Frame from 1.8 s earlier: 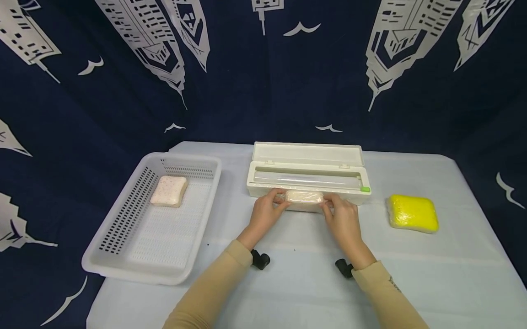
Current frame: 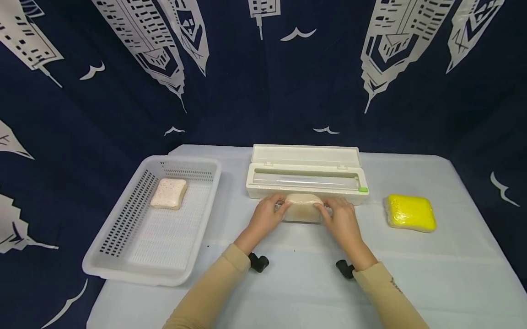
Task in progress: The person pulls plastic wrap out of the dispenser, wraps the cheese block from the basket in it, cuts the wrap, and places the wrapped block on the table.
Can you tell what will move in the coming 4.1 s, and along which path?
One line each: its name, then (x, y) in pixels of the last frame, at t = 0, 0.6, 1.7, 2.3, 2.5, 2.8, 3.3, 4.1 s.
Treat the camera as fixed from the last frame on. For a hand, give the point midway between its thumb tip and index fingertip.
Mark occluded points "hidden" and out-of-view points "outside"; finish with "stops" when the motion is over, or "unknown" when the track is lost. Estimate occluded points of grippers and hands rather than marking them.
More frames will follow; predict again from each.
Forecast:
white speckled cheese block: (303, 207) (304, 202) (306, 203) (302, 226) stops
clear plastic wrap sheet: (303, 205) (306, 198) (316, 200) (319, 208) stops
left hand: (295, 201) (295, 197) (296, 200) (293, 197) (300, 184) (342, 182) (365, 188) (357, 190)
right hand: (324, 205) (323, 201) (338, 200) (352, 197) (367, 189) (358, 184) (358, 188) (358, 189)

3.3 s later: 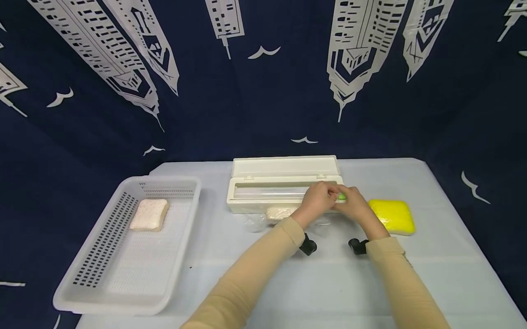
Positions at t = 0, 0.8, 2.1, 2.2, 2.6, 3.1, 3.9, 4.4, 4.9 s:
clear plastic wrap sheet: (280, 217) (280, 217) (280, 217) (280, 217) (280, 217) (260, 233) (265, 236) (263, 245) (265, 245)
left hand: (342, 194) (335, 197) (249, 196) (243, 197) (227, 201) (241, 205) (242, 203) (236, 218) (243, 226)
right hand: (336, 195) (336, 195) (333, 196) (333, 196) (332, 196) (333, 196) (334, 209) (341, 227) (343, 237)

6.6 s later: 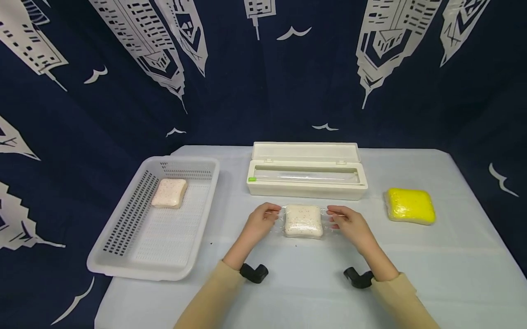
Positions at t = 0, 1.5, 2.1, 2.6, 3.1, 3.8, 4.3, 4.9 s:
white speckled cheese block: (303, 221) (303, 221) (304, 222) (305, 219) (307, 222) (305, 236) stops
clear plastic wrap sheet: (304, 221) (303, 222) (304, 222) (305, 220) (307, 222) (305, 236) stops
left hand: (281, 212) (287, 212) (291, 212) (289, 207) (288, 212) (282, 227) stops
right hand: (339, 212) (334, 215) (329, 214) (332, 209) (338, 217) (340, 233) (336, 228) (337, 233)

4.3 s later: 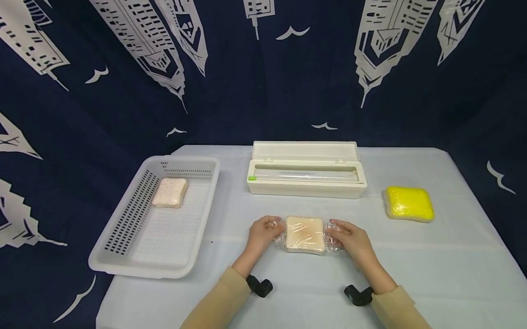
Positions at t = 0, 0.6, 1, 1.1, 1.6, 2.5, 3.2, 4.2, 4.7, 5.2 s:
left hand: (288, 223) (285, 222) (278, 214) (275, 215) (284, 223) (281, 218) (288, 231) (302, 235) (314, 246) (291, 224)

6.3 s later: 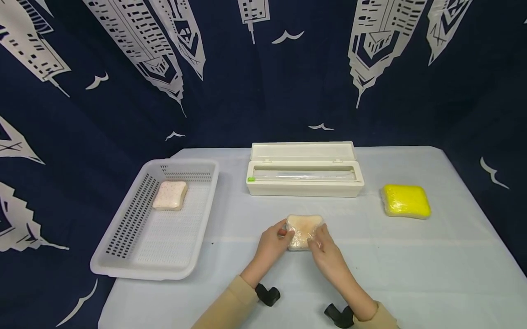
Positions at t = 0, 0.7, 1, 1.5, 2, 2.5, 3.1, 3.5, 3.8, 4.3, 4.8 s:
left hand: (295, 227) (293, 227) (292, 228) (289, 224) (293, 215) (295, 223) (297, 237) (300, 237) (299, 236) (277, 222) (275, 224)
right hand: (321, 232) (310, 241) (303, 250) (329, 223) (332, 219) (327, 218) (326, 234) stops

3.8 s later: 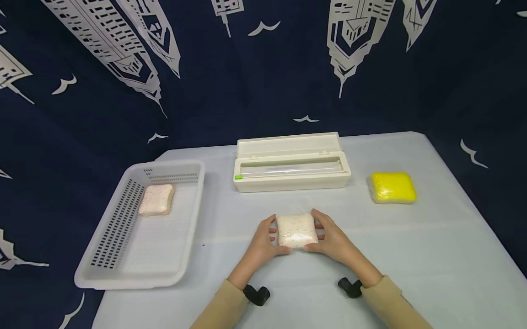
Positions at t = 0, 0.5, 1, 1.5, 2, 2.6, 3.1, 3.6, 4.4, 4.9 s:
white speckled cheese block: (296, 230) (296, 232) (298, 232) (375, 216) (403, 218) (400, 219) stops
clear plastic wrap sheet: (296, 230) (296, 232) (298, 232) (375, 216) (403, 218) (400, 219) stops
left hand: (287, 231) (265, 219) (263, 221) (262, 225) (267, 227) (261, 224) (254, 198) (250, 177) (251, 174) (252, 171)
right hand: (313, 229) (311, 230) (313, 230) (389, 215) (422, 219) (420, 216) (361, 188) (340, 167) (337, 162) (336, 161)

